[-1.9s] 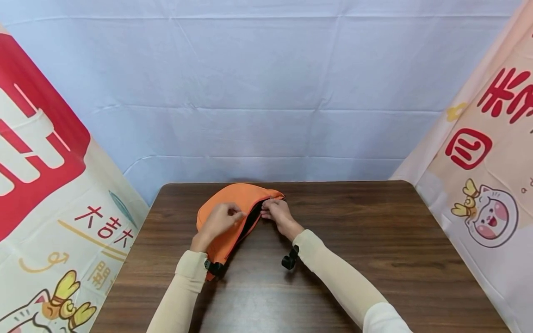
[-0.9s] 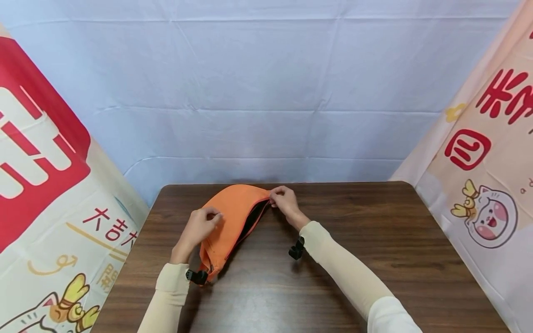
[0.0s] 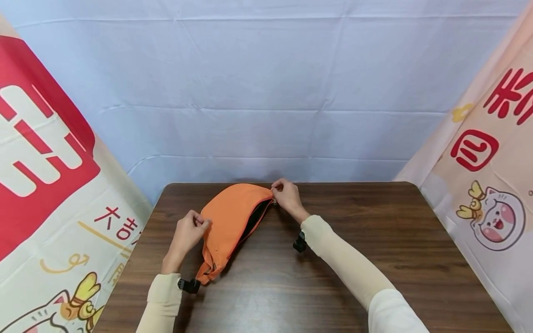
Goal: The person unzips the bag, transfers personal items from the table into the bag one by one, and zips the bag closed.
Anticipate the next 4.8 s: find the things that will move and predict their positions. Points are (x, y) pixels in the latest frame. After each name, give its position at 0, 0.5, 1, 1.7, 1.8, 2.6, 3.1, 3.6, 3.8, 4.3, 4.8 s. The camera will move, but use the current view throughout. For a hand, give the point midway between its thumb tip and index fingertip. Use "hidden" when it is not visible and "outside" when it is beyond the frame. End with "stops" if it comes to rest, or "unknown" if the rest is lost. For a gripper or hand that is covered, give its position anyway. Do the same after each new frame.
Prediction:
orange waist bag: (232, 220) (233, 220) (233, 220) (234, 218) (234, 218) (241, 213) (251, 209) (260, 205) (264, 205) (270, 203) (274, 203)
left hand: (213, 222) (216, 234) (216, 234) (215, 232) (215, 232) (220, 225) (228, 218) (235, 212) (238, 209) (244, 206) (250, 202)
right hand: (278, 188) (278, 187) (278, 191) (283, 193) (283, 193) (295, 197) (305, 198) (314, 201) (318, 203) (325, 207) (329, 211)

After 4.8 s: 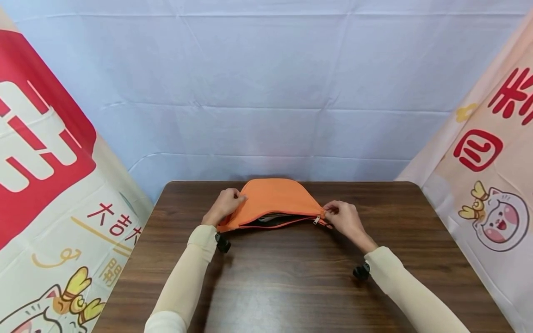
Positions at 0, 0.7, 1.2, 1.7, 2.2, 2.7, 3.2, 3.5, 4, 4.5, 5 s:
left hand: (251, 200) (253, 198) (252, 196) (267, 191) (292, 200) (309, 211) (319, 226) stops

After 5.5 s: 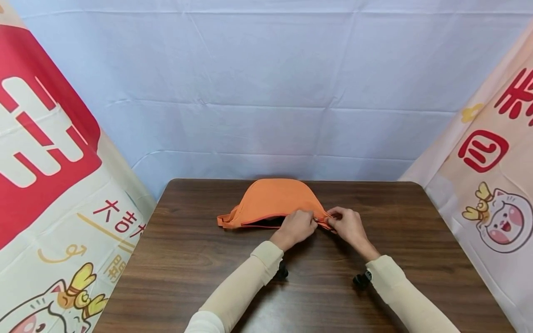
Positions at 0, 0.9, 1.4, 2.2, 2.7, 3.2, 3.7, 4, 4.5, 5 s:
left hand: (320, 223) (315, 222) (310, 222) (300, 221) (297, 221) (292, 221) (288, 221) (285, 221) (280, 221) (274, 222)

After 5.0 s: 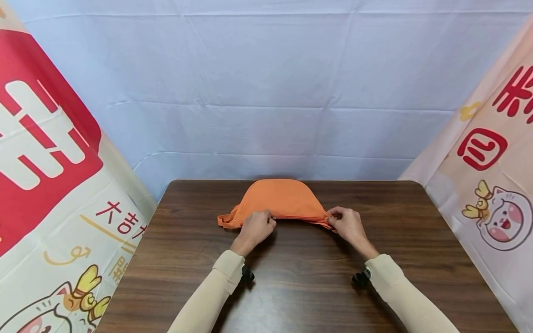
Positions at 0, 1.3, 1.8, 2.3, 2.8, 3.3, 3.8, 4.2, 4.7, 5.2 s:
left hand: (275, 222) (268, 221) (263, 222) (260, 222) (257, 222) (251, 224) (249, 224) (249, 224) (243, 227) (243, 227)

